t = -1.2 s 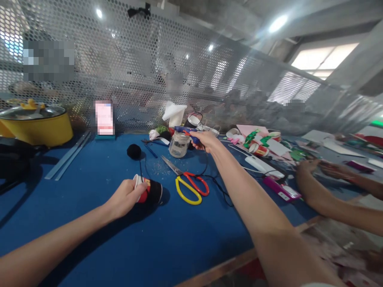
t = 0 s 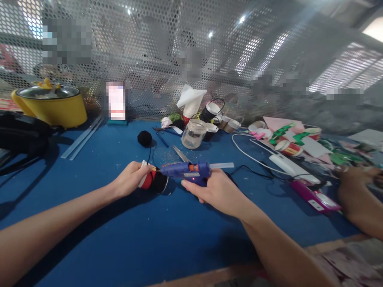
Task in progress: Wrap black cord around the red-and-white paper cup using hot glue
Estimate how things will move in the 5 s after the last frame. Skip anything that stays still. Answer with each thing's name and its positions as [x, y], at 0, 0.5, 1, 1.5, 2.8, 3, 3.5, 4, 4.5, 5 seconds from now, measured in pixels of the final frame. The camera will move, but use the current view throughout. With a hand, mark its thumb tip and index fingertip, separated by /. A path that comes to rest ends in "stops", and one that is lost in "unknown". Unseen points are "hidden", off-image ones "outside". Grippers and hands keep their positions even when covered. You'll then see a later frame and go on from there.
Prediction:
blue hot glue gun: [189, 171] [187, 176] [188, 178] [187, 180] [190, 176] [190, 174] [190, 174] [191, 172] [189, 171] [190, 176]
left hand: [155, 166]/[150, 179] [155, 166]/[149, 179] [154, 167]/[146, 179] [154, 167]/[147, 179] [153, 170]/[144, 182] stops
right hand: [186, 181]/[192, 191] [186, 184]/[188, 191] [186, 187]/[190, 193] [184, 189]/[190, 195] [187, 185]/[195, 194] [188, 184]/[196, 194] [188, 184]/[200, 196] [187, 182]/[199, 195] [187, 181]/[199, 193] [188, 186]/[194, 195]

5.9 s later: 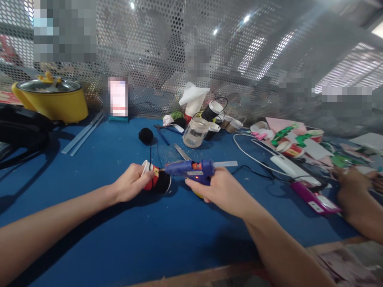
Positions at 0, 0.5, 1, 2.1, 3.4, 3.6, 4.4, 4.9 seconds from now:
blue hot glue gun: [193, 170] [193, 167] [193, 170] [206, 120] stops
black cord: [151, 155] [151, 155] [151, 155] [151, 155] [167, 158] [167, 159] [164, 162] [162, 161]
left hand: [154, 171]/[143, 183] [154, 175]/[143, 188] [153, 173]/[143, 186] [154, 172]/[144, 184] [154, 167]/[151, 176] [155, 167]/[155, 177] [158, 175]/[147, 189] [155, 181]/[146, 194]
right hand: [190, 180]/[199, 191] [189, 179]/[202, 190] [189, 181]/[199, 192] [203, 116]/[202, 126] [169, 142]/[165, 149] [170, 141]/[167, 149] [161, 153]/[161, 161] [160, 151]/[157, 158]

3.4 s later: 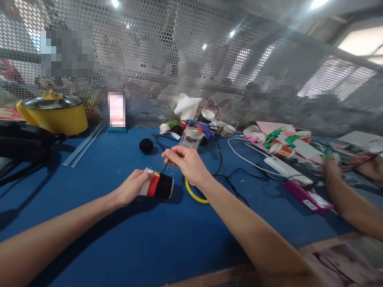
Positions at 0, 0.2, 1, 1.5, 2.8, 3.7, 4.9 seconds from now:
blue hot glue gun: [201, 128] [201, 128] [201, 128] [201, 128] [201, 128] [216, 116] [182, 179]
black cord: [165, 166] [166, 167] [163, 169] [161, 169] [145, 162] stops
left hand: [153, 174]/[151, 184] [154, 175]/[155, 184] [158, 182]/[148, 196] [155, 188]/[146, 201] [156, 177]/[154, 188] [151, 177]/[150, 188] [149, 170]/[149, 181]
right hand: [167, 150]/[163, 157] [167, 150]/[165, 157] [160, 161]/[160, 168] [159, 160]/[157, 166] [207, 135]/[202, 137] [208, 132]/[208, 129] [179, 190]/[180, 196]

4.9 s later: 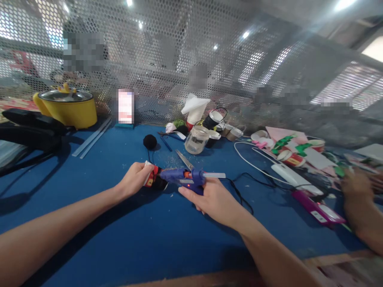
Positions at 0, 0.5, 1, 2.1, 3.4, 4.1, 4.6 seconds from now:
blue hot glue gun: [187, 176] [185, 182] [183, 184] [188, 176] [190, 171] [189, 175] [187, 181]
left hand: [154, 166]/[153, 177] [154, 167]/[154, 177] [154, 166]/[153, 176] [155, 169]/[148, 180] [155, 168]/[147, 182] [154, 169]/[148, 181] [155, 168]/[151, 179]
right hand: [183, 187]/[183, 193] [182, 191]/[183, 192] [181, 194]/[184, 197] [185, 186]/[191, 200] [185, 182]/[193, 192] [185, 185]/[189, 192] [184, 191]/[184, 193]

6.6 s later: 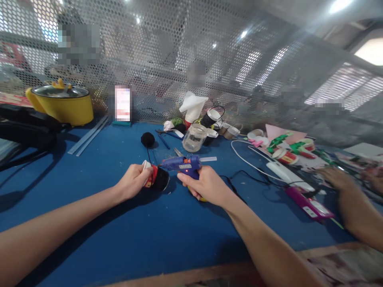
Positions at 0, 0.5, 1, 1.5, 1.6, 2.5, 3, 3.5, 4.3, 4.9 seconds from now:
blue hot glue gun: [185, 164] [189, 162] [189, 159] [187, 162] [188, 163] [191, 161] [211, 124] [207, 127] stops
black cord: [148, 155] [148, 155] [148, 155] [148, 155] [148, 155] [148, 155] [148, 155] [148, 155] [155, 163] [161, 160]
right hand: [180, 176]/[187, 185] [186, 171]/[187, 185] [185, 167]/[188, 172] [184, 170]/[187, 176] [185, 171]/[189, 176] [190, 171]/[193, 174] [206, 125]/[206, 132] [211, 120]/[211, 133] [154, 153]/[154, 157] [165, 145]/[165, 151]

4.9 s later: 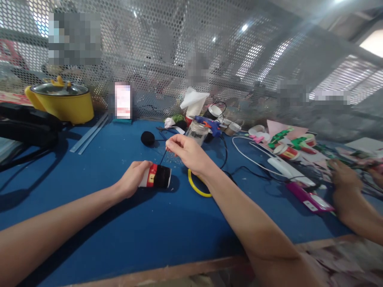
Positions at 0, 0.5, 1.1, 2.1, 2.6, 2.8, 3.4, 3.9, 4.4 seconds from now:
red-and-white paper cup wrapped in black cord: [155, 176] [160, 179] [162, 179] [160, 177] [157, 175] [158, 176] [152, 169] [156, 172] [157, 172]
black cord: [163, 156] [165, 157] [163, 161] [162, 158] [148, 152] stops
left hand: [153, 163]/[153, 171] [159, 166]/[158, 177] [157, 167]/[158, 180] [154, 165]/[150, 179] [154, 162]/[155, 174] [155, 163]/[156, 175] [147, 158]/[147, 164] [150, 159]/[151, 168] [152, 160]/[153, 173]
right hand: [167, 142]/[167, 147] [166, 145]/[167, 150] [163, 152]/[164, 157] [164, 151]/[165, 161] [177, 164]/[180, 179] [178, 160]/[175, 160] [182, 157]/[182, 161] [184, 158]/[176, 154] [176, 166]/[177, 175]

